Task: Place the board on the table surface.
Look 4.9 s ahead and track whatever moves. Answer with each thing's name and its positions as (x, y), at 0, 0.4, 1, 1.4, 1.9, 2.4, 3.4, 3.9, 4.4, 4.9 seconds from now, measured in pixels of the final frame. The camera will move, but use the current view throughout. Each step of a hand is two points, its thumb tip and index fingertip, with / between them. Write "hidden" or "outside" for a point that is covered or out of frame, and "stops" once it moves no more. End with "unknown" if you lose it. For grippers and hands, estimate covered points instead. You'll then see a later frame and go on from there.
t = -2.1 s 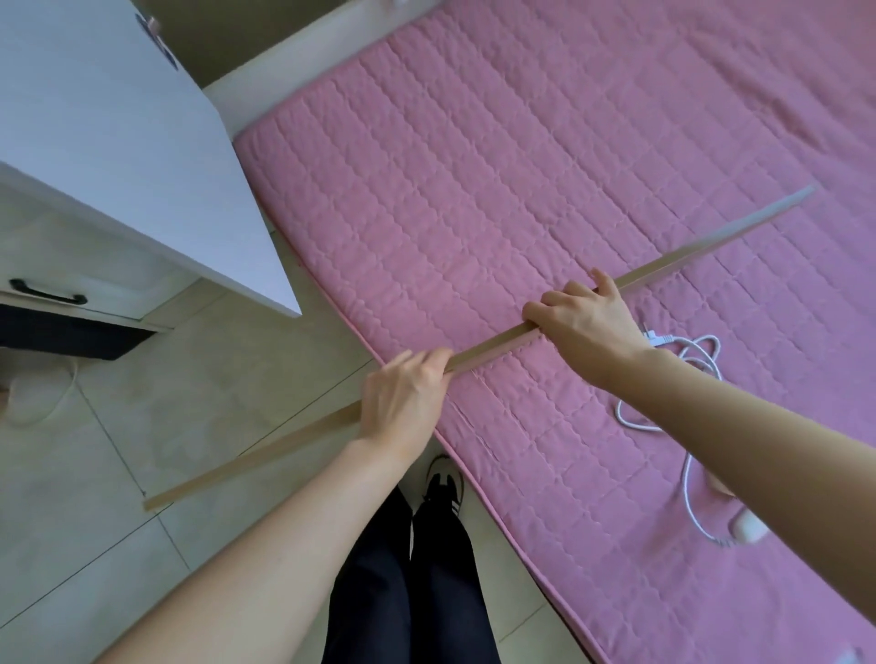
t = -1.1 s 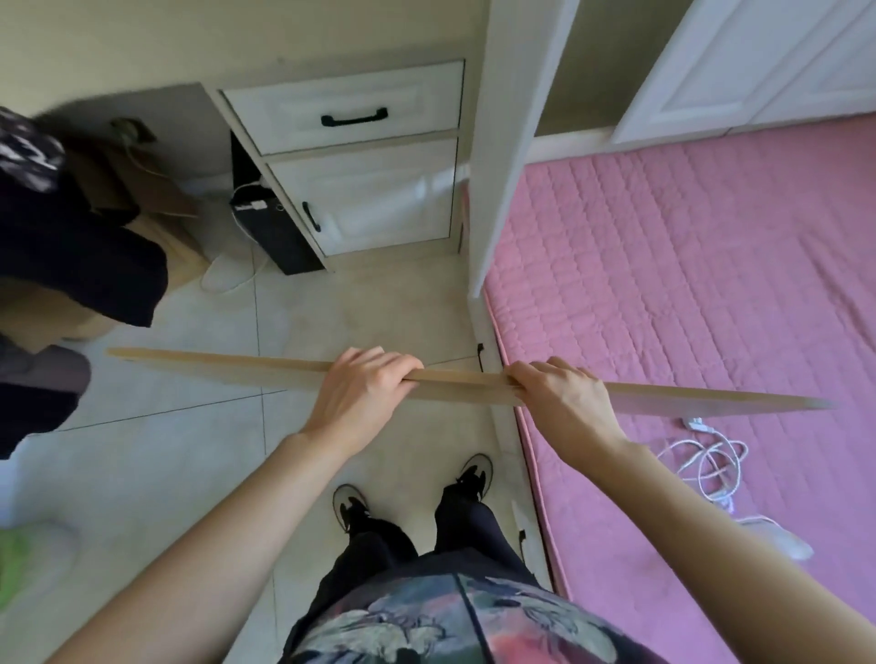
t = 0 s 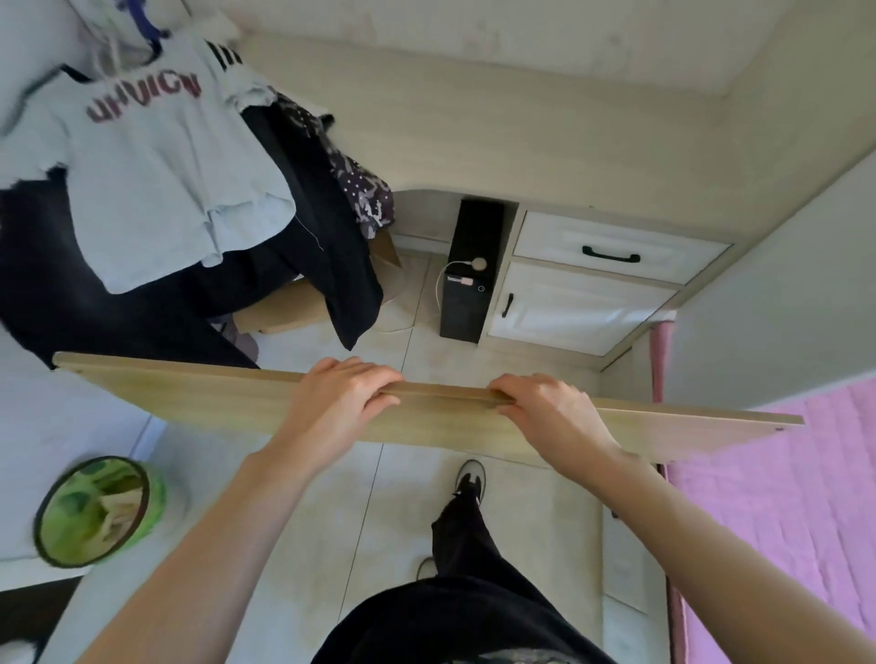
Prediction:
long wooden board: (441, 415) (466, 254) (508, 91) (511, 18) (516, 10) (528, 26) (508, 80) (502, 107) stops
left hand: (396, 397)/(399, 385) (434, 241)/(433, 227) (489, 74)/(482, 79) (499, 6)/(496, 12) outside/(506, 4) (516, 17)/(512, 23) (467, 101)/(463, 78) (461, 118)/(456, 105) stops
right hand: (501, 400)/(489, 392) (523, 242)/(513, 236) (560, 91)/(555, 89) (560, 14)/(563, 23) (560, 9)/(566, 19) (564, 23)/(569, 33) (530, 79)/(541, 61) (523, 108)/(531, 96) (523, 111)/(530, 97) (531, 142)/(536, 136)

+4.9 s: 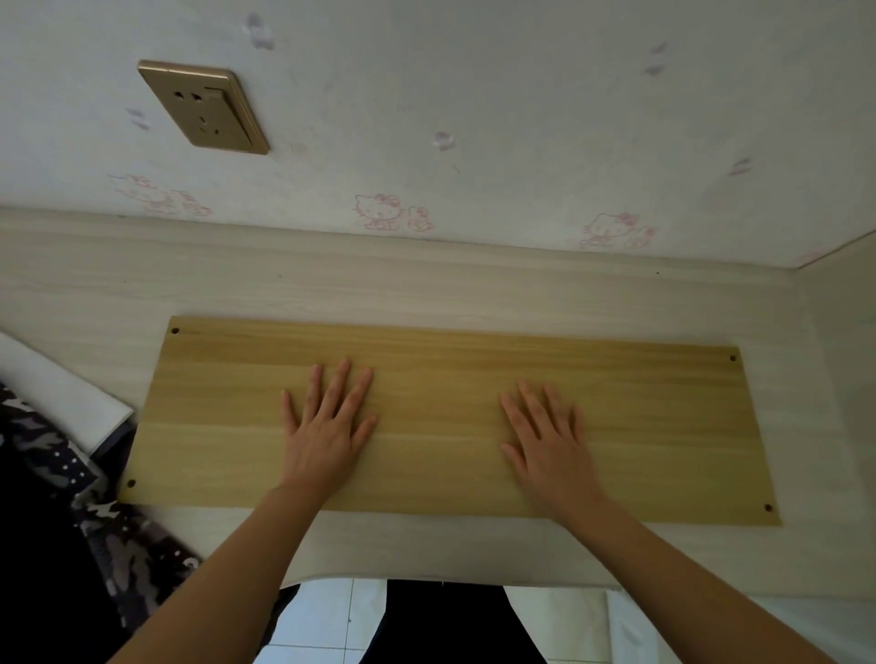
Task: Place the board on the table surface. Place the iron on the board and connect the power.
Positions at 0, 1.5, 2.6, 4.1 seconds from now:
long wooden board: (449, 419) (419, 429) (419, 429) hidden
left hand: (372, 414)/(364, 370) (434, 480)/(432, 446) outside outside
right hand: (503, 446)/(509, 404) (557, 492)/(557, 449) outside outside

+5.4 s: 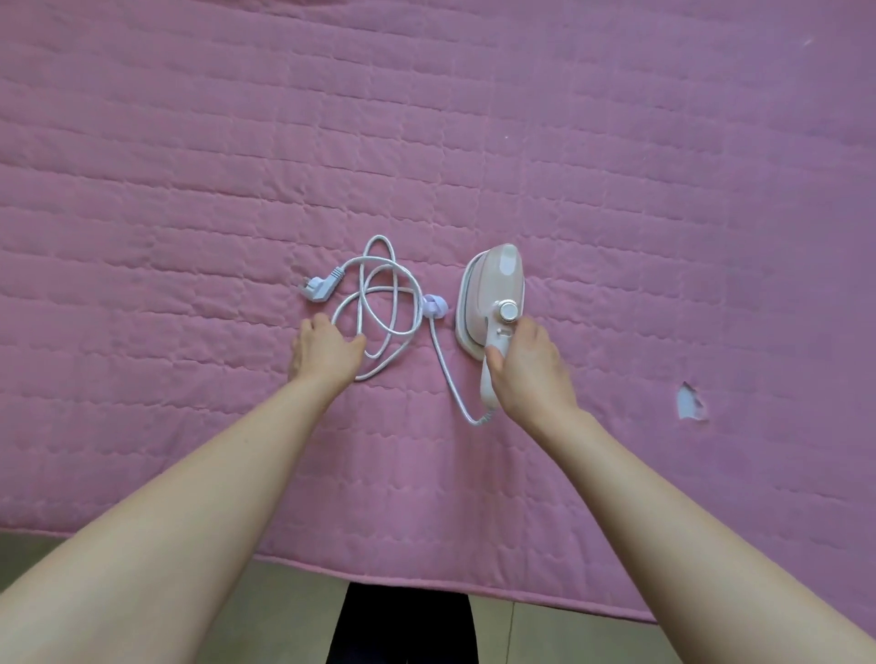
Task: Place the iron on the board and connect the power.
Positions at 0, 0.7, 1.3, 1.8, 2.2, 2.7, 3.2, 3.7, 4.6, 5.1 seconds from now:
small cream handheld iron: (498, 304) (498, 304) (498, 304) (498, 304) (498, 304) (498, 310) (506, 310) (503, 313) (169, 568) hidden
white power cord with plug: (379, 304) (384, 312) (390, 321) (397, 330) (414, 311) (445, 305) (446, 311) (432, 326) outside hidden
cream iron resting tray: (467, 312) (467, 312) (467, 312) (467, 312) (467, 312) (469, 306) (470, 305) (457, 315) outside hidden
left hand: (358, 335)/(325, 327) (372, 348)/(343, 329) (385, 337)/(385, 337) (416, 332)/(409, 330) (423, 311)/(412, 309) (464, 306)/(446, 310) (467, 314)/(443, 306) (454, 335)/(444, 325) outside unknown
right hand: (497, 346)/(519, 333) (417, 342)/(432, 317) (417, 350)/(433, 328) (423, 393)/(405, 344) (477, 352)/(474, 342) (474, 356)/(503, 360) (488, 356)/(502, 353) (500, 376)/(510, 371) unknown

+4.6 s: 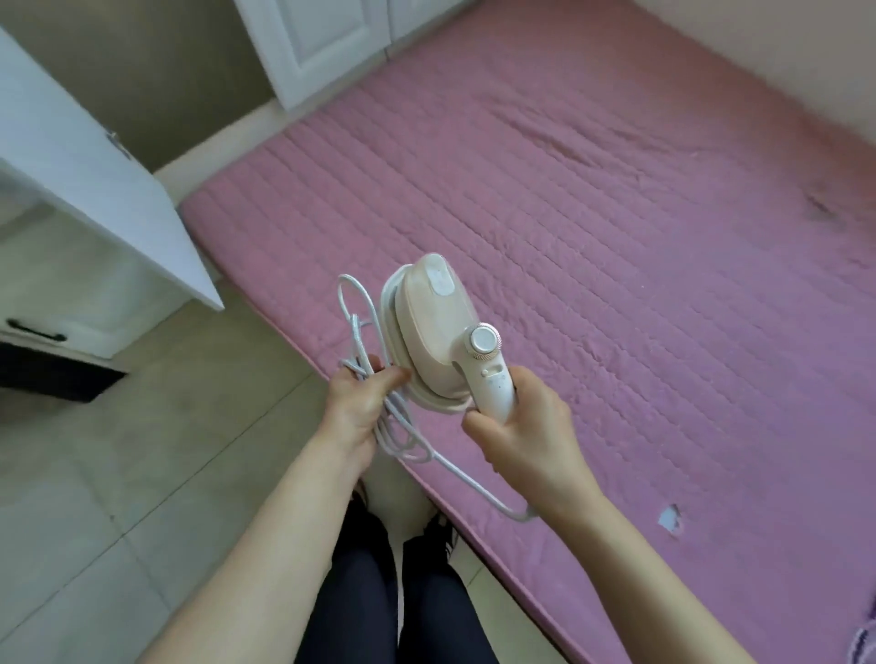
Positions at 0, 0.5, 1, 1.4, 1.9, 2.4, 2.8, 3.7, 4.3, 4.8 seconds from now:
small cream handheld iron: (454, 340) (57, 475) outside outside outside outside outside outside outside outside
white power cord with plug: (376, 383) (40, 569) outside outside outside outside outside outside outside outside
cream iron resting tray: (401, 342) outside outside outside outside outside outside outside outside outside
left hand: (408, 376)/(392, 371) (81, 539)/(65, 543) outside outside outside outside outside outside outside outside
right hand: (473, 419)/(482, 403) (130, 567)/(139, 550) outside outside outside outside outside outside outside outside

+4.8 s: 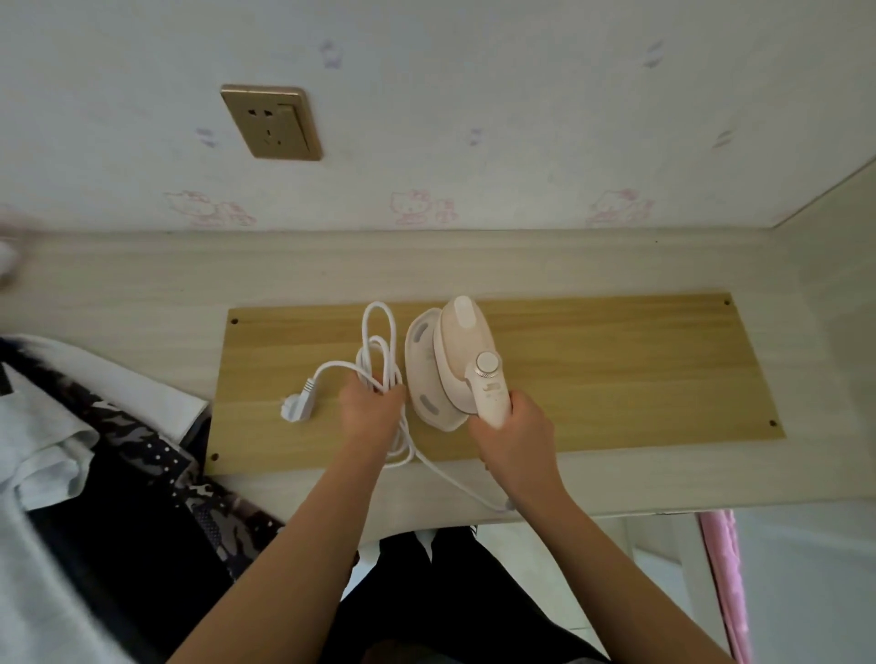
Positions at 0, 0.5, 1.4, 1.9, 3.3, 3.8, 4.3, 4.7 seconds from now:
small cream handheld iron: (472, 361) (447, 363) (446, 379) stops
white power cord with plug: (375, 381) (333, 375) (332, 353) (341, 365) (311, 397) (302, 404) (303, 393) (313, 376)
left hand: (403, 388)/(390, 383) (359, 381)/(350, 379) (356, 350)/(324, 340) (366, 372)/(339, 348) (302, 321)/(310, 334) (279, 321)/(301, 335) (243, 221)/(249, 204) (251, 164)/(248, 152)
right hand: (472, 421)/(485, 415) (442, 420)/(456, 412) (434, 360)/(452, 335) (322, 303)/(331, 328) (321, 251)/(307, 287) (284, 240)/(289, 259) (244, 212)/(253, 230) (257, 167)/(265, 163)

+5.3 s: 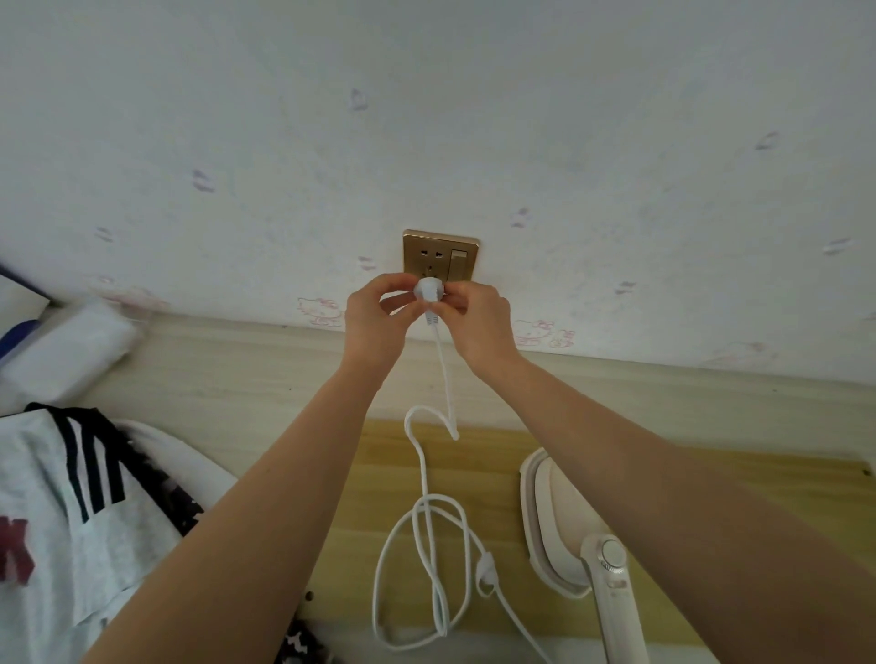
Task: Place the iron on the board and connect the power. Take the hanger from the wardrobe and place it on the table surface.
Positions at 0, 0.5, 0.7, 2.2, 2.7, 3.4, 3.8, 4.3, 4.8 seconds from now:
left hand: (425, 300)/(418, 278) (419, 284)/(419, 273) (422, 287)/(418, 275) (473, 374)/(480, 358) outside outside unknown
right hand: (430, 297)/(430, 290) (433, 287)/(433, 293) (433, 289)/(440, 289) (549, 446)/(552, 421) outside outside unknown

